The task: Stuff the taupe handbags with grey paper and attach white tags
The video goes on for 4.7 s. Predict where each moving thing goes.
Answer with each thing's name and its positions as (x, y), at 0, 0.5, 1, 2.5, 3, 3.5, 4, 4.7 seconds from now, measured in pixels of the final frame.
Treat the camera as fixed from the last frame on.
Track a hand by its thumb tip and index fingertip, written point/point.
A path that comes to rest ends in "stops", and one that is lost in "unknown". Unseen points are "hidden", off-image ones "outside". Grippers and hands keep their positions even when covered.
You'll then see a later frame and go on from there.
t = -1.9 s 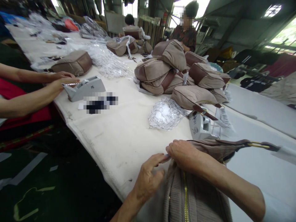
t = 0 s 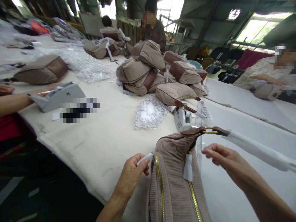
taupe corduroy handbag: (176, 180) (169, 178) (164, 174) (172, 176) (172, 185) (168, 186) (170, 183) (168, 181)
white paper zipper wrap: (145, 159) (143, 165) (144, 165) (149, 165) (154, 162) (150, 163) (148, 172) (146, 164)
left hand: (149, 157)/(148, 166) (150, 161)/(152, 168) (148, 162)/(151, 168) (149, 163)/(150, 166) (154, 163)/(152, 166) (147, 161)/(147, 167) (149, 165)/(152, 172) (147, 170)/(151, 171)
right hand: (201, 151)/(203, 156) (141, 165)/(146, 173) (146, 162)/(151, 171) (156, 164)/(157, 169) (160, 163)/(158, 158) (156, 166)/(152, 161) (158, 169)/(154, 170) (156, 165)/(147, 162)

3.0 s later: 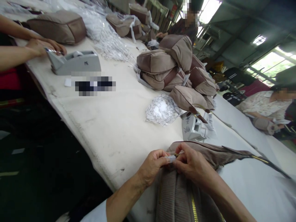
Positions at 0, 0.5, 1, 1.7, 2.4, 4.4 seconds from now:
taupe corduroy handbag: (190, 185) (185, 185) (183, 182) (185, 180) (181, 177) hidden
white paper zipper wrap: (171, 159) (167, 158) (161, 165) (162, 158) (160, 160) hidden
left hand: (173, 160)/(169, 162) (168, 157)/(164, 161) (168, 160)/(166, 167) (162, 164)/(164, 166) (160, 161)/(161, 162) unknown
right hand: (176, 161)/(175, 156) (170, 163)/(166, 156) (169, 166)/(164, 165) (175, 162)/(164, 157) (165, 158)/(157, 155) (192, 78)/(185, 78)

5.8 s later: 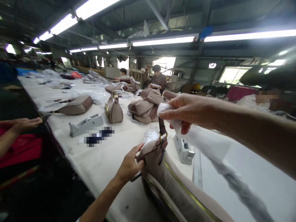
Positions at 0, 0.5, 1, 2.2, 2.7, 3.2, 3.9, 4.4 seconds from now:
taupe corduroy handbag: (173, 185) (164, 178) (149, 180) hidden (175, 176) (172, 176) (167, 188) (167, 188)
white paper zipper wrap: hidden hidden hidden (153, 136) (169, 137) (166, 169) (160, 171) (163, 169)
left hand: (144, 157)/(145, 142) (140, 147)/(137, 140) (149, 140)/(150, 138) unknown
right hand: (157, 112)/(164, 120) (166, 124)/(166, 131) (151, 152)/(149, 164) (151, 137)/(152, 138) (172, 134)/(174, 134) unknown

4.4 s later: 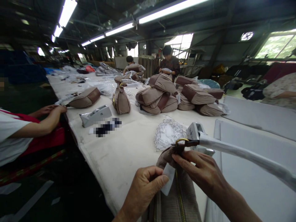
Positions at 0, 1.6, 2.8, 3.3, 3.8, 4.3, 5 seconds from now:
taupe corduroy handbag: (177, 188) (172, 172) (174, 178) (177, 183) (175, 184) (175, 180) (172, 184)
white paper zipper wrap: (168, 179) (161, 158) (157, 158) (164, 163) (169, 157) (168, 157) (169, 163)
left hand: (169, 177)/(169, 181) (163, 157)/(165, 163) (161, 155)/(163, 157) (167, 157)/(167, 162) (171, 158)/(168, 164) (171, 158)/(169, 164) (173, 161)/(173, 169)

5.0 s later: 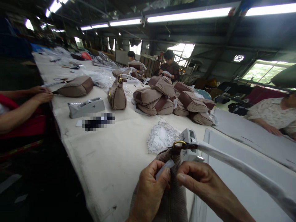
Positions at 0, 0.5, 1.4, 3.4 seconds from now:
taupe corduroy handbag: (166, 191) (158, 188) (165, 189) (169, 196)
left hand: (170, 167)/(168, 175) (168, 170)/(170, 175) (165, 169)/(162, 176) (149, 169)/(157, 170)
right hand: (176, 175)/(181, 186) (167, 165)/(176, 178) (169, 171)/(169, 180) unknown

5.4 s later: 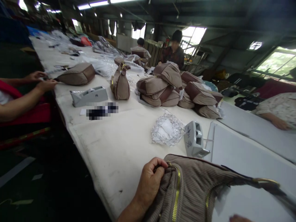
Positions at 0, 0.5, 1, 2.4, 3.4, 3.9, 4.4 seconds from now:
taupe corduroy handbag: (190, 191) (182, 205) (176, 205) (178, 201) (175, 199) (175, 196) (175, 201)
white paper zipper wrap: hidden (165, 174) (151, 174) (156, 171) (158, 167) stops
left hand: (163, 168)/(167, 169) (166, 172)/(168, 179) (149, 173)/(148, 174) (162, 170)/(160, 167) stops

